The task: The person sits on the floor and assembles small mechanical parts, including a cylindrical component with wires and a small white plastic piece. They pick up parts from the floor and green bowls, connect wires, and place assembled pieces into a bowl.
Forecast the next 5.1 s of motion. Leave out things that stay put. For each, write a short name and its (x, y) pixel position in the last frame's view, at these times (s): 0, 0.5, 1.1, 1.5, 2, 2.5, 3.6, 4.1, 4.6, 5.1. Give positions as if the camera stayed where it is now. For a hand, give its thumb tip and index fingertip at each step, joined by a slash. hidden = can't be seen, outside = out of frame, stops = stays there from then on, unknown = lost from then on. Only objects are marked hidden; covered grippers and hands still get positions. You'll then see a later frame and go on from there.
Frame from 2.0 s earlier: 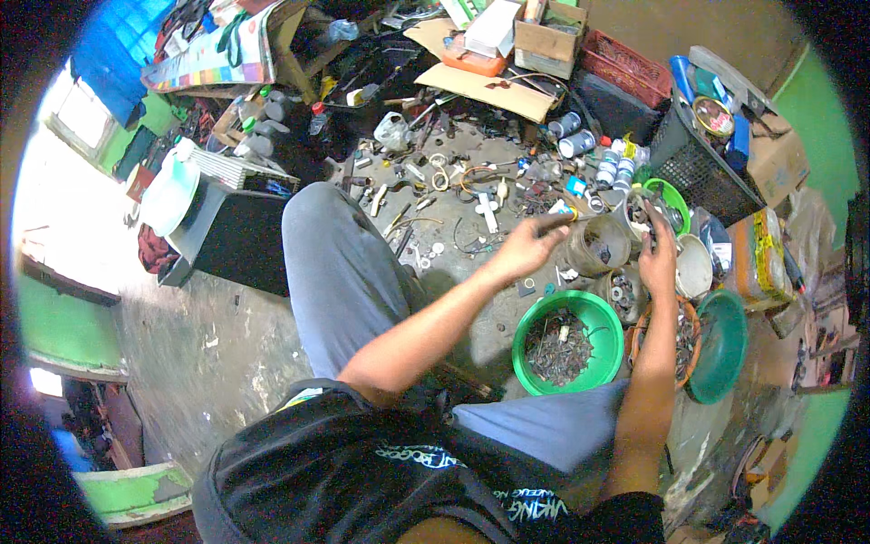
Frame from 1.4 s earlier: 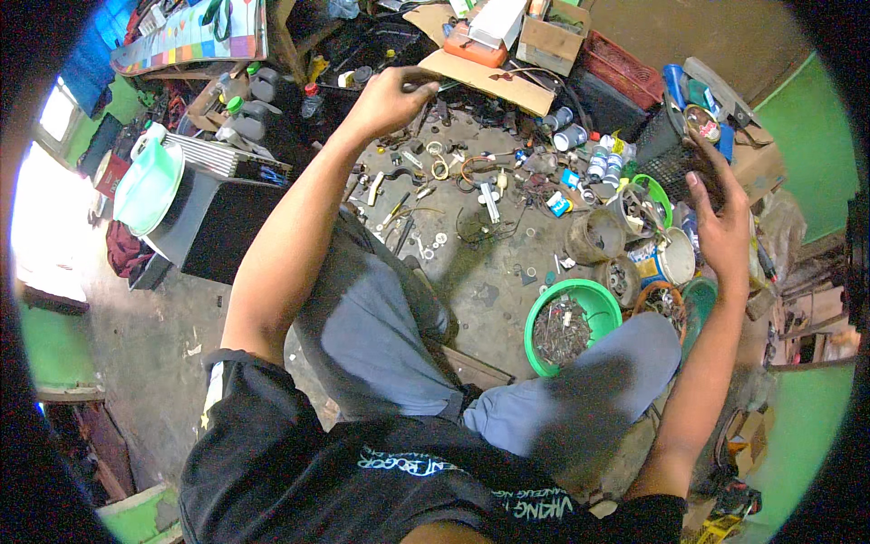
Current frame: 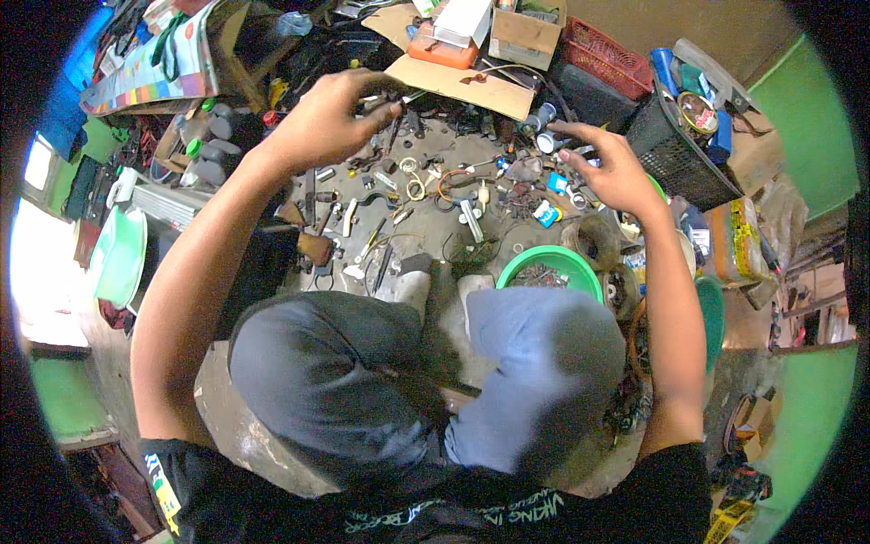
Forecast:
coil of thin dark wire: (469, 250) (469, 250) (492, 231) (507, 218) (527, 201) (526, 204) (526, 204) hidden hidden hidden
orange wire loop: (457, 184) (457, 184) (441, 196) (434, 197) stops
tangle of red and black wires: (517, 203) (517, 203) (517, 203) (482, 214) (478, 222) (462, 222) hidden hidden hidden hidden
left hand: (398, 108)/(396, 91) (489, 219)/(496, 206) (440, 241)/(455, 219) (445, 244)/(459, 217) (451, 247)/(467, 219) (442, 242)/(447, 219) (437, 242)/(442, 218) (438, 243)/(443, 222) (427, 195)/(442, 201) (421, 195)/(437, 196)
right hand: (565, 156)/(558, 130) (528, 226)/(532, 226) (534, 201)/(557, 199) (490, 216)/(500, 203) (523, 207)/(537, 195) (459, 239)/(483, 202) (471, 241)/(469, 222) (488, 230)/(494, 216) (494, 153)/(495, 156) (482, 165)/(485, 168)

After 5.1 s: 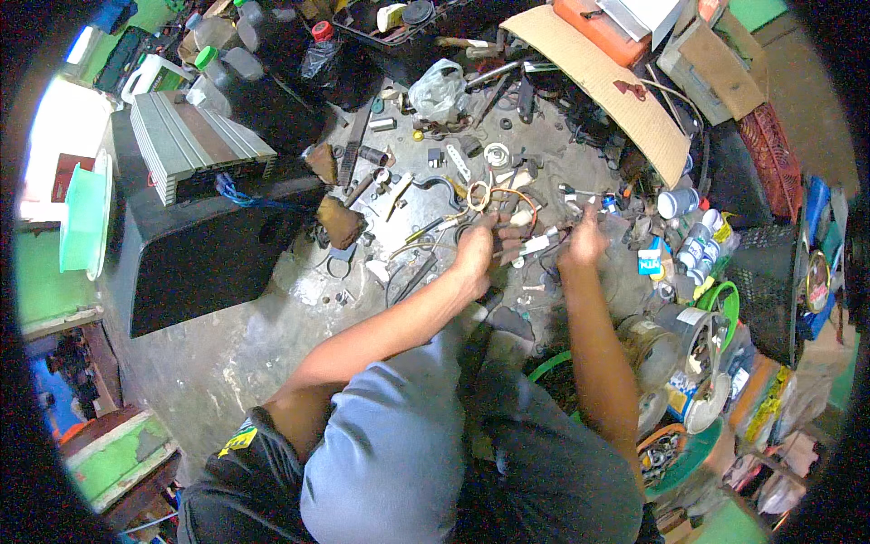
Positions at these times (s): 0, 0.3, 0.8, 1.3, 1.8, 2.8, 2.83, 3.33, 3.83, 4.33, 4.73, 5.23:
cream plastic stick: (397, 196) (397, 196) (397, 196) (397, 196) (397, 196) (397, 196) (397, 196) (375, 212) (368, 228) (394, 219) (416, 213) (452, 211)
handful of small metal parts: (507, 242) (498, 219) (516, 241) (500, 238) (483, 235) (397, 274) (395, 274) (374, 274) (369, 281) (360, 272) (359, 268) (382, 242)
left hand: (498, 212)/(517, 217) (500, 202)/(518, 211) (539, 226)/(541, 245) (479, 204)/(473, 206) (476, 194)/(505, 191) (382, 249)/(397, 246) (381, 250)/(396, 247) (361, 253)/(374, 250) (356, 262)/(369, 257) (341, 256)/(357, 252) (341, 248)/(357, 243) (363, 225)/(379, 219)
right hand: (588, 201)/(589, 201) (602, 167)/(616, 160) (593, 190)/(607, 182) (597, 220)/(606, 221) (495, 220)/(510, 199) (401, 196)/(402, 173) (396, 196)/(398, 173) (377, 218)/(376, 197) (379, 240)/(367, 220) (395, 241)/(390, 228) (401, 220)/(409, 208) (442, 190)/(432, 189)

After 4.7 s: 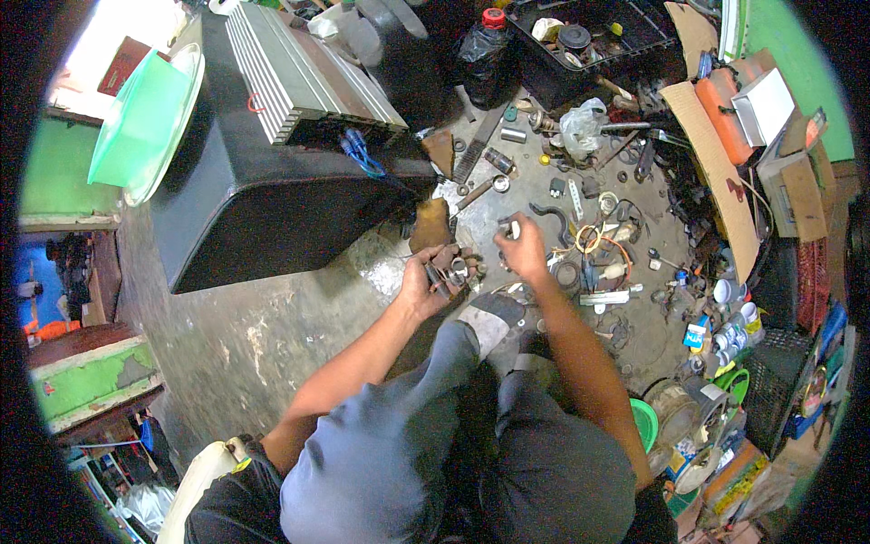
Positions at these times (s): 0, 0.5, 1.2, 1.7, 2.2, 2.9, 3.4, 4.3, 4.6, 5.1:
cream plastic stick: (514, 230) (557, 242) (550, 298) (550, 298) (550, 298) (550, 298) hidden hidden hidden hidden
handful of small metal parts: (455, 272) (485, 252) (542, 260) (558, 266) (571, 266) (654, 293) (719, 397) (668, 508) (655, 510) (657, 517)
left hand: (441, 246)/(460, 246) (470, 230)/(487, 229) (535, 228)/(555, 229) (556, 226)/(577, 232) (577, 233)/(596, 238) (673, 234)/(697, 255) (759, 374)/(766, 385) (693, 500)/(690, 507) (684, 503)/(678, 508) (681, 506)/(685, 512)
right hand: (500, 234)/(511, 224) (560, 223)/(547, 217) (605, 240)/(610, 227) (587, 268)/(590, 257) (587, 266)/(593, 249) (773, 369)/(794, 336) unknown

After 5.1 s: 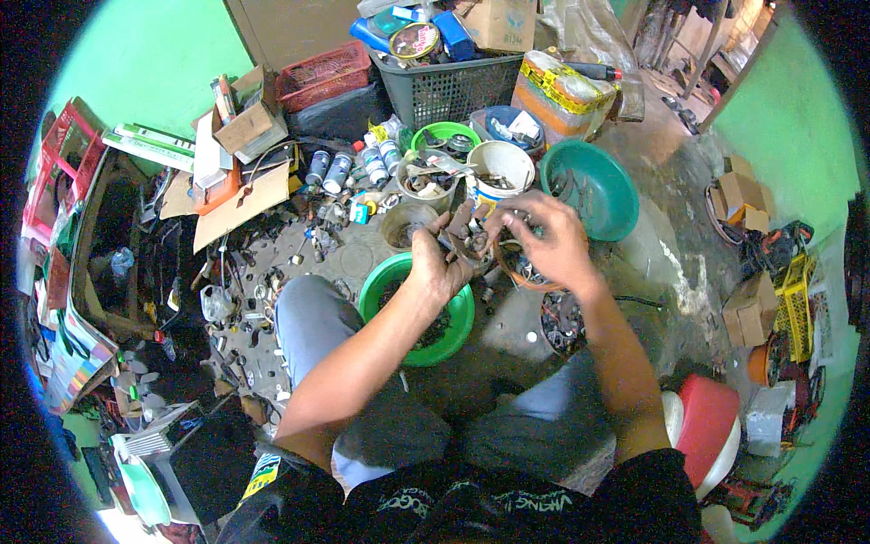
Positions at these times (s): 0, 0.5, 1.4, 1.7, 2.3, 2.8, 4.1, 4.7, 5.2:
handful of small metal parts: (470, 241) (477, 254) (472, 245) (456, 240) (462, 289) (471, 294) (445, 296) (448, 292) (444, 280)
flat rusty metal bar: (459, 223) (469, 239) (469, 250) (446, 239) (455, 293) (467, 305) (448, 314) (446, 299) (451, 281)
left hand: (448, 216)/(473, 198) (463, 222)/(488, 209) (474, 219)/(486, 224) (452, 206)/(468, 213) (448, 267)/(461, 266) (464, 270)/(479, 277) (451, 272)/(463, 296) (436, 269)/(455, 266) (427, 259)/(446, 248)
right hand: (512, 218)/(511, 206) (482, 246)/(485, 223) (514, 210)/(509, 214) (490, 231)/(477, 230) (561, 224)/(555, 214) (549, 201)/(548, 200) (457, 271)/(450, 266) (525, 213)/(525, 207) (449, 249)/(447, 230)

